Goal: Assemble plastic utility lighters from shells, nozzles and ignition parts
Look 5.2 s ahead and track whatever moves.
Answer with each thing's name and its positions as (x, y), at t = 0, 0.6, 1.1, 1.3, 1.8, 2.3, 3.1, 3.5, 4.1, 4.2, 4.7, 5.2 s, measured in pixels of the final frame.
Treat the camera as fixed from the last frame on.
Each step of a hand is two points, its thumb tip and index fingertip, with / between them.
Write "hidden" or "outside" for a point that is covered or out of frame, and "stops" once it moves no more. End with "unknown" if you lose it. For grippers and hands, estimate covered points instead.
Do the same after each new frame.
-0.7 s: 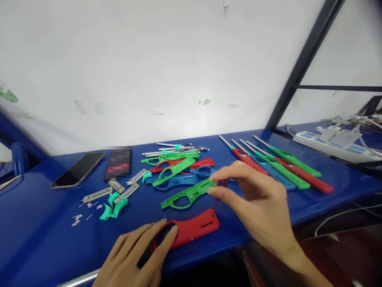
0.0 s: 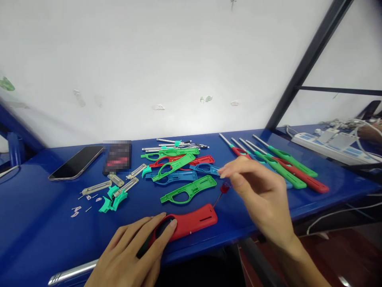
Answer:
small purple-handled screwdriver: (226, 186) (225, 191) (220, 198) (223, 186) (220, 189) (218, 192) (222, 189) (227, 189) (221, 190) (223, 197) (227, 190) (223, 196)
red lighter body shell: (187, 223) (185, 223) (184, 221) (184, 221) (181, 215) (182, 217) (184, 224) stops
metal nozzle tube with green collar: (84, 269) (81, 270) (80, 271) (80, 271) (77, 275) (78, 274) (81, 268) stops
right hand: (225, 172)/(219, 178) (227, 186)/(218, 177) (215, 197)/(214, 196) (232, 174)/(220, 172) (217, 205)/(202, 212) (216, 188)/(215, 183) (230, 185)/(217, 175) (237, 183)/(232, 173) (226, 187)/(221, 172) (219, 198)/(220, 187) (216, 192)/(223, 175) (219, 199)/(225, 188)

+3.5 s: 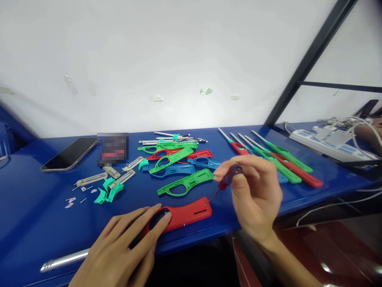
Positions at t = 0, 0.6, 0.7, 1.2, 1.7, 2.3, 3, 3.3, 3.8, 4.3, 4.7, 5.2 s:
small purple-handled screwdriver: (225, 181) (219, 182) (221, 189) (225, 181) (221, 188) (222, 180) (219, 189) (260, 173) (222, 195) (218, 193) (218, 191) (218, 188)
right hand: (235, 175)/(231, 165) (224, 179)/(219, 163) (217, 190)/(218, 178) (213, 184)/(222, 167) (216, 191)/(223, 179) (226, 178)/(222, 159) (217, 182)/(224, 179) (246, 185)/(235, 159) (201, 200)/(207, 207) (200, 201)/(206, 207) (199, 202)/(206, 206) (199, 197)/(205, 202)

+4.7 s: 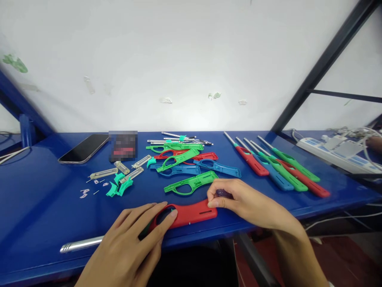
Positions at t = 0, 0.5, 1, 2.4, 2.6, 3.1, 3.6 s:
small purple-handled screwdriver: (223, 193) (224, 190) (224, 194) (203, 168) (189, 164) (199, 199) (175, 186)
red lighter body shell: (187, 214) (186, 215) (186, 215) (184, 219) (182, 219) (189, 239) (188, 238)
metal nozzle tube with green collar: (92, 242) (91, 243) (90, 243) (88, 246) (86, 247) (90, 250) (91, 249)
tiny silver screw: hidden (210, 205) hidden (177, 208) (178, 209) (180, 213) hidden
left hand: (152, 233)/(177, 214) (153, 233)/(176, 215) (151, 232)/(177, 214) (147, 236)/(176, 218) (149, 236)/(177, 218) (148, 248)/(177, 236) (160, 246)/(178, 233)
right hand: (204, 202)/(211, 207) (205, 197)/(211, 202) (203, 201)/(211, 206) (178, 187)/(192, 190) (165, 183)/(176, 185) (182, 215)/(181, 211) (179, 190)/(168, 197)

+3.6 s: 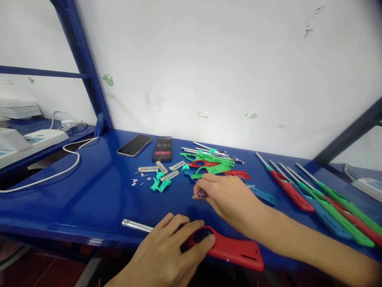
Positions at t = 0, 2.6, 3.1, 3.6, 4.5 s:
small purple-handled screwdriver: (202, 193) (283, 210) stops
red lighter body shell: (224, 247) hidden hidden (231, 236) (230, 225)
red lighter cover shell: hidden hidden hidden (232, 233) (231, 222)
metal nozzle tube with green collar: (143, 228) hidden hidden (121, 227) (152, 210)
mint green lighter trigger: hidden hidden hidden (222, 235) (218, 223)

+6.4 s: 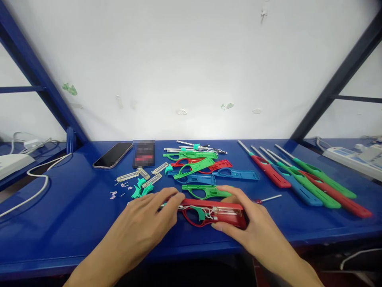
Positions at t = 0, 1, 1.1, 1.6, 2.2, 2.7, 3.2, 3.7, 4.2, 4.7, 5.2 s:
red lighter body shell: (212, 214) (210, 218) (209, 218) (209, 219) (209, 218) (208, 217) (208, 217) (207, 214) (207, 214) (205, 219) (205, 220)
red lighter cover shell: (208, 204) (192, 158) stops
metal nozzle tube with green collar: hidden hidden hidden (143, 217) (134, 222) (126, 219) (131, 221) (132, 219) (133, 211) (132, 209) (133, 207)
mint green lighter trigger: (200, 214) (199, 217) (199, 217) (199, 218) (199, 218) (198, 217) (199, 217) (199, 213) (188, 202) (187, 210) (187, 217)
clear lighter fuel tank: (227, 214) (225, 212) (224, 213) (223, 213) (222, 213) (222, 213) (222, 212) (222, 212) (213, 209) (213, 214) (213, 214)
left hand: (174, 205)/(184, 198) (184, 183)/(188, 182) (180, 205)/(186, 202) (169, 212)/(173, 219) (169, 211)/(170, 225) (166, 214)/(183, 201) (179, 207)/(184, 210) (175, 204)/(181, 206) (169, 198)/(171, 199) (171, 202)/(174, 203) (175, 209)/(181, 213)
right hand: (215, 219)/(215, 190) (213, 225)/(214, 212) (213, 226)/(214, 211) (213, 224)/(212, 209) (213, 226)/(211, 211) (212, 225)/(210, 212) (212, 223)/(210, 211) (213, 222)/(209, 206) (212, 219)/(208, 207) (213, 223)/(207, 215) (212, 225)/(207, 215)

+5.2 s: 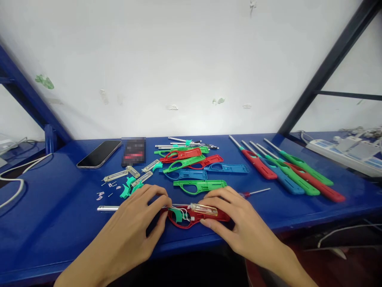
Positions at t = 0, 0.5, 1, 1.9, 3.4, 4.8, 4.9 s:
metal nozzle tube with green collar: (119, 208) (109, 211) (109, 211) (124, 210) (118, 218) (118, 212) (120, 209)
mint green lighter trigger: (177, 214) (175, 211) (114, 178) hidden hidden hidden hidden
left hand: (165, 207)/(172, 210) (163, 206)/(170, 208) (102, 179)/(105, 180) (181, 207)/(189, 203) (174, 203)/(181, 207) (167, 193)/(173, 189) (168, 195)/(176, 190)
right hand: (203, 220)/(198, 211) (203, 218)/(198, 209) (204, 217)/(198, 211) (205, 214)/(199, 211) (215, 204)/(207, 207) (211, 208)/(204, 206) (212, 207)/(205, 204)

